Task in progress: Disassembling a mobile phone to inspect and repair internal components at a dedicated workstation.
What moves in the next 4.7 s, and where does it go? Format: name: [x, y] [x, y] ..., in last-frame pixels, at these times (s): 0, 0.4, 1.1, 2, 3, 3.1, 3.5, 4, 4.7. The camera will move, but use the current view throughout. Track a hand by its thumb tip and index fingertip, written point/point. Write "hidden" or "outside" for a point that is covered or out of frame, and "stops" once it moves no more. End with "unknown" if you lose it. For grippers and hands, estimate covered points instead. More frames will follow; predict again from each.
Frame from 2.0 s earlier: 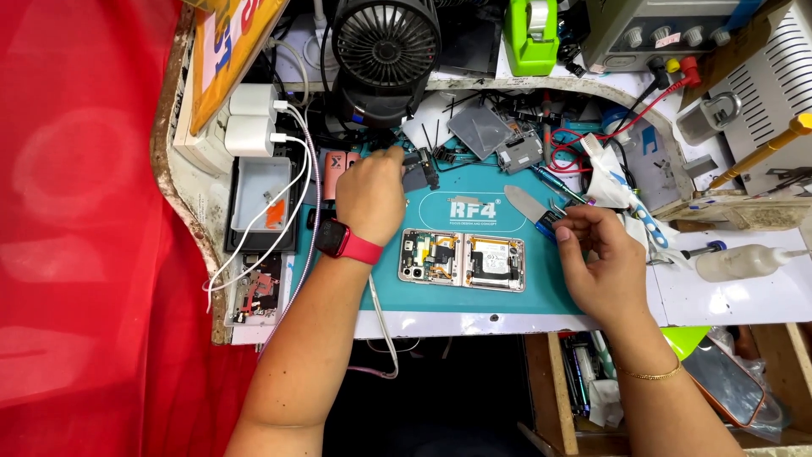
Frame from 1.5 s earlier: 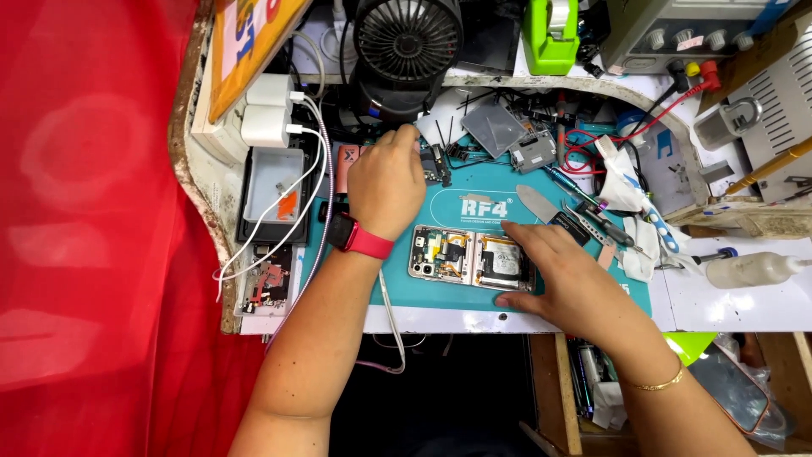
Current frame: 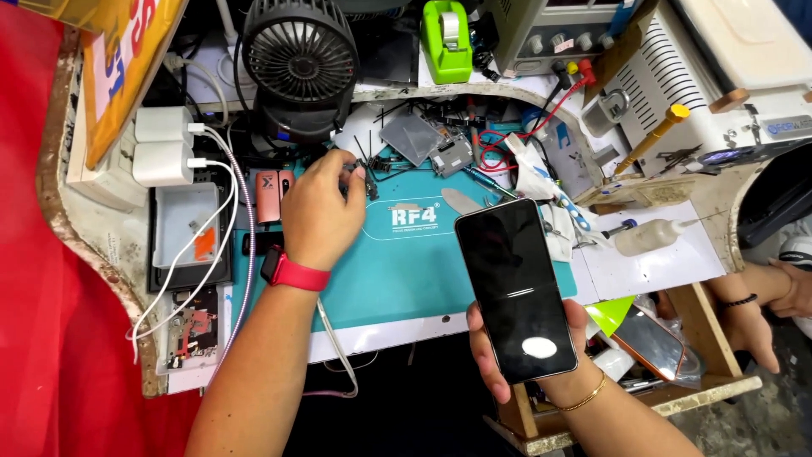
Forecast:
opened foldable phone: [515, 291] [758, 156] [735, 3] hidden hidden hidden hidden hidden hidden
pink USB tester box: [270, 196] [270, 196] [270, 196] [270, 196] [288, 213] stops
left hand: [356, 174]/[353, 169] [356, 175]/[354, 170] [358, 174]/[356, 170] [344, 212]/[333, 217] [263, 282]/[264, 276] [265, 283]/[265, 281] outside [327, 419]/[270, 412] [322, 410]/[269, 393]
right hand: [573, 304]/[476, 325] [733, 222]/[693, 157] [730, 9]/[783, 68] unknown

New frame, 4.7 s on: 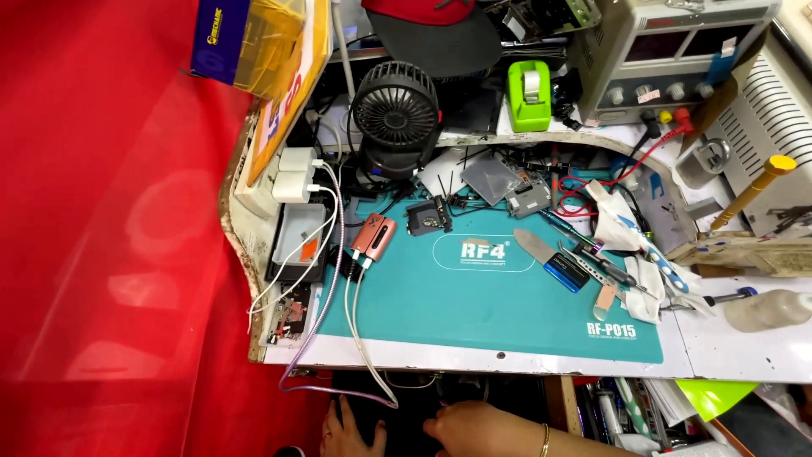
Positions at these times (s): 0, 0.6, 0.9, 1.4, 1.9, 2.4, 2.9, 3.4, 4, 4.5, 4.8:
gray phone cover panel with orange flex cable: [529, 198] [529, 198] [529, 198] [529, 198] [529, 198] [529, 198] [529, 198] [523, 199] [531, 195] [526, 210] [527, 231]
left hand: [382, 425]/[340, 395] [386, 432]/[350, 401] [453, 372]/[444, 350] [530, 407]/[498, 349] [565, 436]/[583, 441] [458, 240]/[482, 238] [469, 221]/[481, 219] [477, 228]/[495, 212] [476, 232]/[496, 200] [471, 223]/[483, 192] [475, 208]/[486, 199]
right hand: outside/[436, 436] [438, 455]/[439, 436] [437, 453]/[435, 440] outside outside/[440, 451] outside/[428, 432] [441, 444]/[430, 435] [522, 233]/[524, 213] [528, 227]/[523, 208] [553, 226]/[544, 213] [557, 236]/[542, 229]

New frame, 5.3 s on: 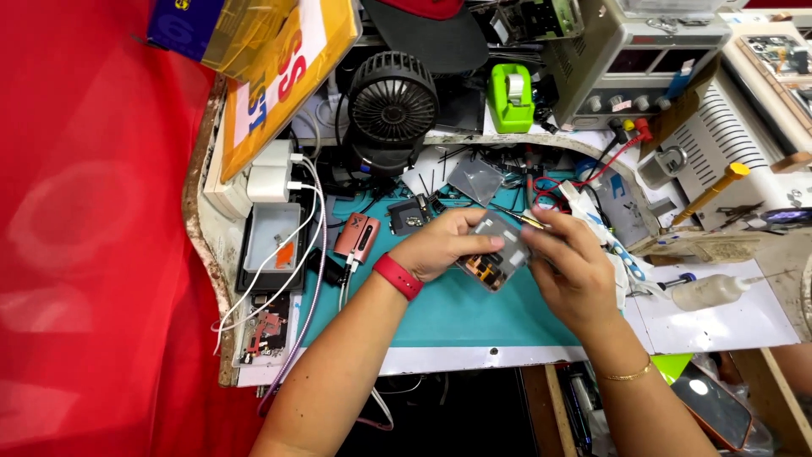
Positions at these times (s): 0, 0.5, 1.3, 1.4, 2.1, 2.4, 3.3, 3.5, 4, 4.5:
gray phone cover panel with orange flex cable: [494, 253] [493, 240] [511, 268] [511, 268] [497, 237] [468, 212] [453, 204] [493, 236] [483, 238] [472, 221]
left hand: [507, 243]/[515, 227] [501, 232]/[493, 225] [540, 249]/[540, 261] [539, 248]/[539, 261] [523, 223]/[519, 237] [493, 189]/[499, 195] [473, 186]/[478, 182] [519, 229]/[518, 224] [504, 219]/[502, 222] [490, 201]/[489, 203]
right hand: [536, 245]/[527, 233] [590, 243]/[594, 211] [550, 269]/[545, 261] [550, 268]/[546, 261] [582, 256]/[576, 247] [529, 278]/[536, 255] [514, 208]/[503, 201] [533, 240]/[530, 213] [521, 270]/[513, 273] [505, 286]/[500, 294]

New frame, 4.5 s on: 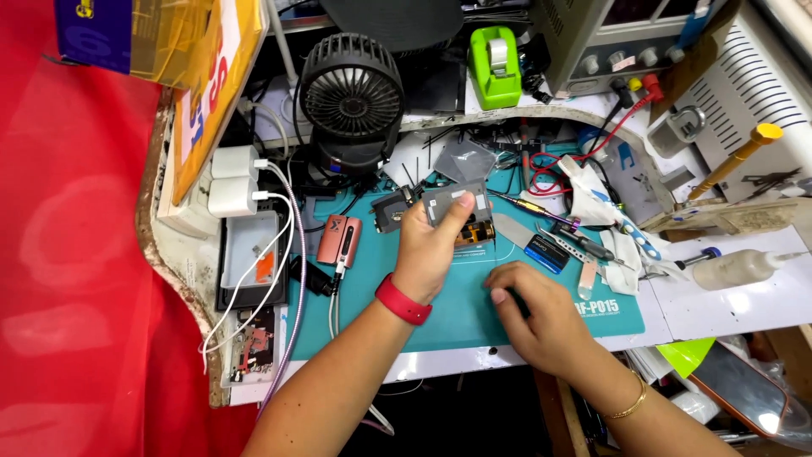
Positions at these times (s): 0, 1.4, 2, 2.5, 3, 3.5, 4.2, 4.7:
gray phone cover panel with orange flex cable: [459, 213] [495, 271] [500, 271] [477, 217] [513, 258] [501, 288] [463, 235] [446, 222]
left hand: [472, 194]/[473, 195] [510, 252]/[520, 257] [510, 243]/[515, 255] [459, 194]/[468, 203] [511, 234]/[516, 238] [520, 260]/[527, 270] [468, 206]/[480, 220] [428, 184]/[440, 197]
right hand: [497, 287]/[491, 296] [534, 252]/[528, 257] [550, 248]/[543, 263] [587, 240]/[575, 256] [620, 229]/[607, 239] [584, 244]/[571, 254] [572, 247]/[569, 262] [539, 276]/[532, 290]

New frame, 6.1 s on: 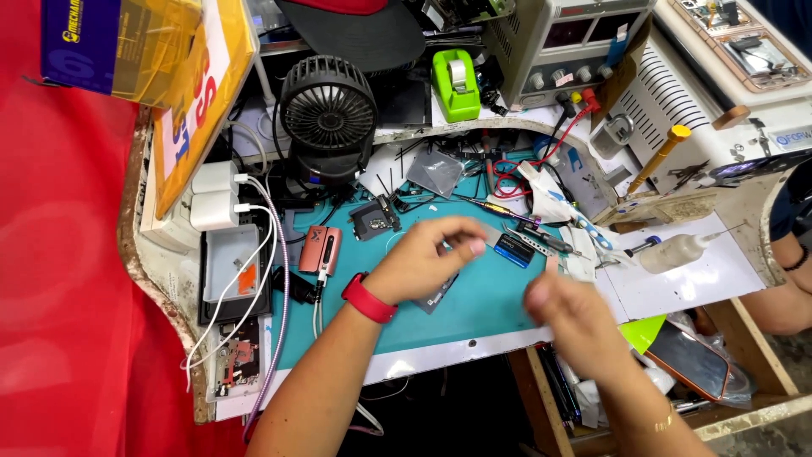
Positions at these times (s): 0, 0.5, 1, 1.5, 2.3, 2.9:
smartphone with orange case: [688, 359] [688, 359] [688, 359] [699, 363] [709, 366] [779, 380]
left hand: [481, 246]/[487, 240] [451, 212]/[458, 211] [433, 199]/[440, 199] [422, 193]/[429, 193] [436, 204]/[443, 207] [455, 212]/[461, 219]
right hand: [534, 293]/[524, 315] outside [721, 411]/[736, 378] [697, 395]/[713, 333] [718, 387]/[739, 324] outside

